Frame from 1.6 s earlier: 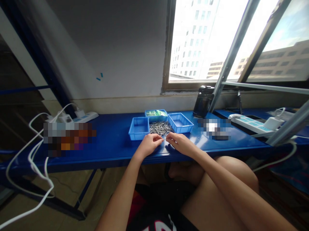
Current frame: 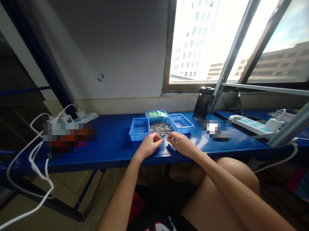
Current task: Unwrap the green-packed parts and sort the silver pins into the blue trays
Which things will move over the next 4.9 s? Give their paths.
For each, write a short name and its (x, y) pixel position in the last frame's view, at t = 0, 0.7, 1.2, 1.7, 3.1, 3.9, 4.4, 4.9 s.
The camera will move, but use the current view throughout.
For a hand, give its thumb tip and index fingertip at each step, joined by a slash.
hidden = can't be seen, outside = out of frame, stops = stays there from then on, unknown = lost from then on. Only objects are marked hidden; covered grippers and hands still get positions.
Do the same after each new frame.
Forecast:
small silver pin: (165, 139) (165, 138) (165, 137) (164, 137) hidden (179, 125) stops
right hand: (169, 139)/(168, 141) (169, 139)/(168, 141) (169, 138)/(170, 143) (168, 138)/(168, 140) (176, 133)/(175, 129) (168, 141)/(165, 138) stops

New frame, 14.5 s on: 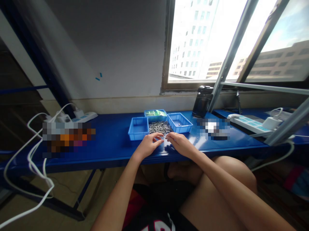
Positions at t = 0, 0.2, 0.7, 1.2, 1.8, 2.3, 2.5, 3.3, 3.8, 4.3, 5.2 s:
left hand: (164, 141)/(165, 138) (164, 141)/(165, 141) (163, 141)/(163, 142) (163, 140)/(162, 144) (161, 137)/(160, 145) (162, 139)/(161, 143) (161, 141)/(161, 143) (164, 140)/(164, 140) (163, 141)/(162, 143) stops

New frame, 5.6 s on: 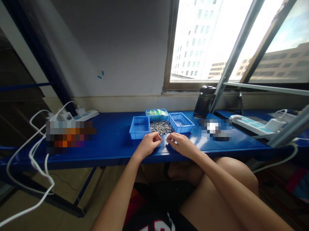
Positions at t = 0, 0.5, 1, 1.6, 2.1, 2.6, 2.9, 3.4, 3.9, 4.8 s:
small silver pin: (164, 138) (164, 136) (163, 136) (164, 136) (165, 136) (174, 129) hidden hidden hidden hidden
left hand: (161, 141)/(161, 143) (163, 138)/(161, 143) stops
right hand: (168, 140)/(167, 142) (168, 138)/(167, 139) (168, 139)/(167, 140) (168, 139)/(167, 140) (168, 142)/(166, 142) (175, 132)/(172, 128) (181, 128)/(180, 121) (179, 130)/(178, 124) (171, 139)/(168, 137) (168, 140)/(165, 135)

